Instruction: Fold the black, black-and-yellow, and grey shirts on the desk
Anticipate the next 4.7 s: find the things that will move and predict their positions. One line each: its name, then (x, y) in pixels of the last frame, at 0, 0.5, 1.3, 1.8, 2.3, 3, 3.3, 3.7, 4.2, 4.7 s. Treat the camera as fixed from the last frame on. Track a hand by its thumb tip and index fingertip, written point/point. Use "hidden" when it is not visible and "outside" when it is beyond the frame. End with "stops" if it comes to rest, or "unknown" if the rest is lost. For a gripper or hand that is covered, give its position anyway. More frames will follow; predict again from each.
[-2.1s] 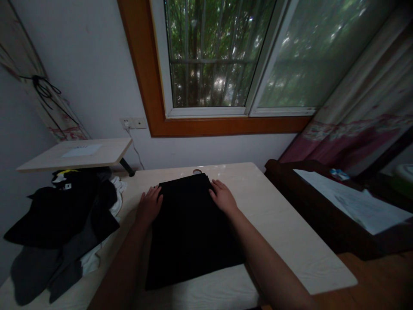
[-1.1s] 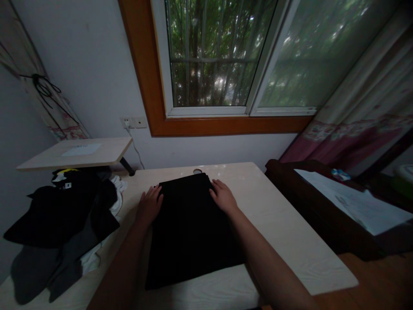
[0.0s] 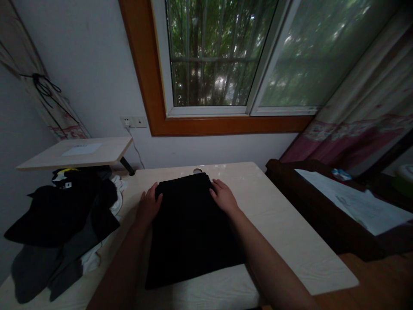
left hand: (160, 194)/(158, 183) (157, 193)/(155, 182) (162, 194)/(160, 185) (158, 192)/(157, 184) (159, 191)/(160, 185) (158, 191)/(162, 184) (159, 192)/(162, 185) (159, 193)/(159, 185) (175, 200)/(177, 189) (174, 201)/(175, 189)

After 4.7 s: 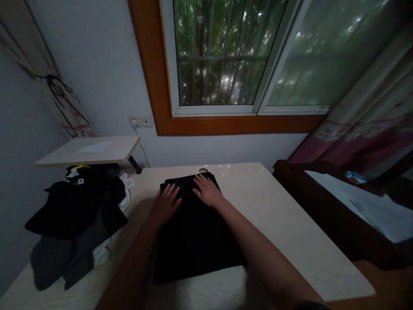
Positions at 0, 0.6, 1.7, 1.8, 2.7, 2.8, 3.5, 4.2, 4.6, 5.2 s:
left hand: (180, 199)/(181, 188) (168, 192)/(168, 185) (185, 206)/(189, 197) (179, 201)/(181, 191) (176, 198)/(179, 190) (171, 196)/(173, 187) (168, 195)/(169, 187) (166, 194)/(166, 187) (162, 194)/(162, 185) (182, 204)/(185, 199)
right hand: (194, 190)/(193, 180) (219, 194)/(218, 185) stops

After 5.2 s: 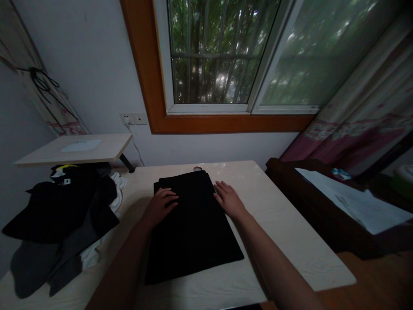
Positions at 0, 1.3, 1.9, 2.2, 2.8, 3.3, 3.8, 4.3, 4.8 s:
left hand: (176, 203)/(178, 198) (179, 203)/(179, 199) (176, 199)/(177, 201) (170, 193)/(170, 196) (180, 206)/(182, 204) (164, 195)/(162, 209) (173, 202)/(173, 209) (175, 204)/(178, 206) (174, 201)/(173, 212)

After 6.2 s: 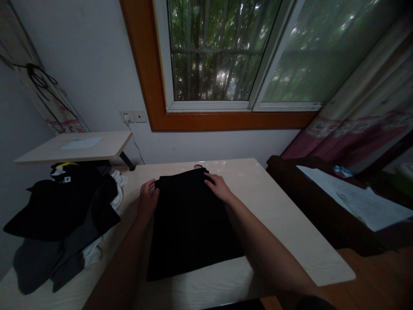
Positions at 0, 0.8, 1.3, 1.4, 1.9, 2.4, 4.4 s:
left hand: (158, 188)/(156, 180) (163, 189)/(162, 182) (160, 189)/(157, 182) (160, 190)/(160, 183) (176, 196)/(176, 185) (168, 193)/(165, 184) (142, 205)/(146, 196)
right hand: (205, 181)/(203, 174) (208, 179)/(205, 174) (212, 179)/(206, 173) (211, 182)/(208, 177) (188, 192)/(186, 183) (205, 187)/(202, 180) (238, 197)/(229, 188)

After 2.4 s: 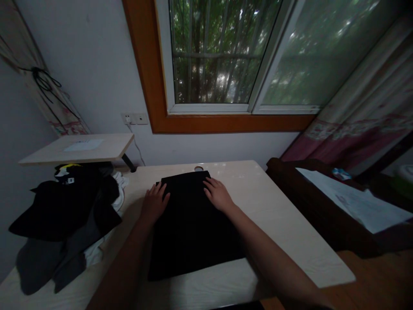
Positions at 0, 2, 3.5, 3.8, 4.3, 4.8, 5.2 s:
black shirt: (192, 220) (192, 212) (192, 210) (195, 214) (199, 221) (194, 214) (194, 211)
left hand: (169, 194)/(166, 185) (144, 206)/(148, 197) (164, 200)/(164, 198) (156, 230)/(161, 222) (160, 231)/(169, 225) (167, 195)/(165, 190) (166, 192)/(162, 184)
right hand: (205, 189)/(203, 182) (238, 199)/(229, 190) (218, 196)/(217, 186) (230, 211)/(229, 203) (256, 224)/(249, 213) (216, 189)/(218, 180) (216, 195)/(219, 179)

